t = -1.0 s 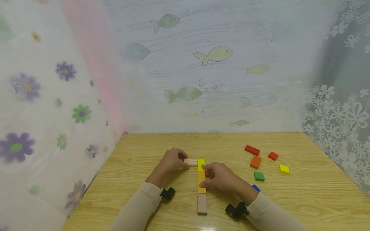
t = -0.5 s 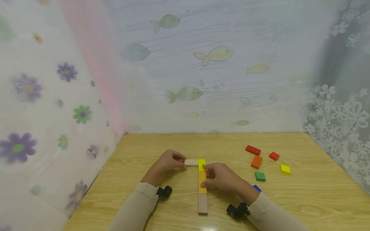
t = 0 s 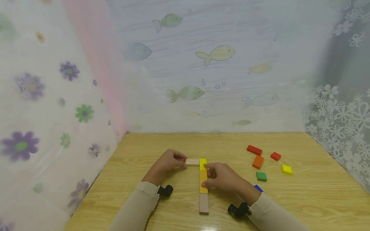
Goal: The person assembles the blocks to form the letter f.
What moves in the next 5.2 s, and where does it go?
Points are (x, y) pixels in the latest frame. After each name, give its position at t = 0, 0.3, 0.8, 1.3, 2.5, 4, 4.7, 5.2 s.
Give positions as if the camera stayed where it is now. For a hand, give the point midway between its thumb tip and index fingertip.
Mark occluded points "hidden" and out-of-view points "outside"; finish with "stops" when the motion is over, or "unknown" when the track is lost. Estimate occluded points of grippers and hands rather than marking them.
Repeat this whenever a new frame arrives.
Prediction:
dark orange rectangular block: (258, 162) (258, 162) (258, 162) (258, 162) (258, 162) (256, 163) (254, 162) (249, 158)
right hand: (200, 174) (200, 174) (201, 174) (205, 171) (242, 154) (255, 163) (253, 163) (249, 159)

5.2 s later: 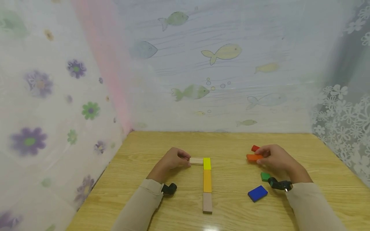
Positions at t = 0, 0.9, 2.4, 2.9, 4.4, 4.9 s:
dark orange rectangular block: (254, 158) (239, 154) (221, 161) (218, 163) stops
right hand: (254, 159) (238, 154) (219, 161) (217, 163) stops

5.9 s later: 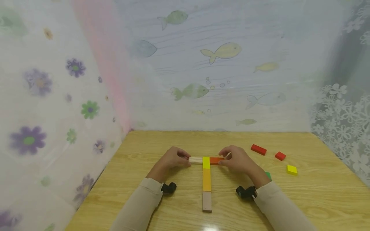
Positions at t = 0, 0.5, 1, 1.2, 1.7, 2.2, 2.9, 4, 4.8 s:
blue rectangular block: hidden (257, 193) (257, 193) (257, 193) (257, 193) (256, 192) (252, 189) (248, 188) (244, 183)
right hand: (217, 159) (225, 163) (234, 170) (239, 174) (251, 187) (252, 190) (247, 186) (247, 188) (243, 183)

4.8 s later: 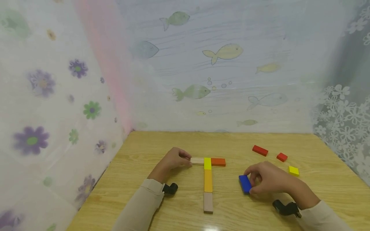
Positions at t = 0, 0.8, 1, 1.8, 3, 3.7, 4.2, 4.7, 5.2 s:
blue rectangular block: (246, 184) (233, 168) (231, 164) (220, 154) (210, 151) stops
right hand: (244, 184) (232, 168) (230, 164) (219, 155) (209, 151) stops

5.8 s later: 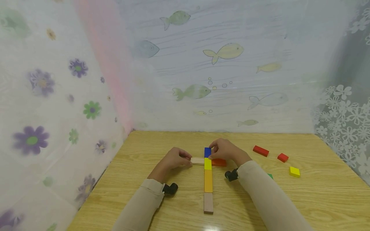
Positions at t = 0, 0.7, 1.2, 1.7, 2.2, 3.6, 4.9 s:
right hand: (207, 154) (207, 153) (216, 145) (235, 139) (246, 139) (259, 145) (263, 149)

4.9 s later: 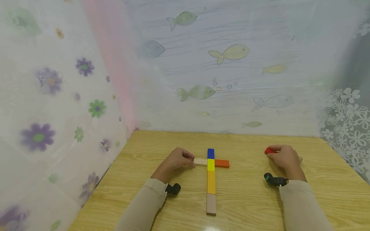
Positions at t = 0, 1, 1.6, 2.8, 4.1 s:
long red block: (270, 151) (266, 152) (256, 146) (227, 141) (215, 145)
right hand: (267, 151) (263, 151) (252, 146) (224, 141) (212, 146)

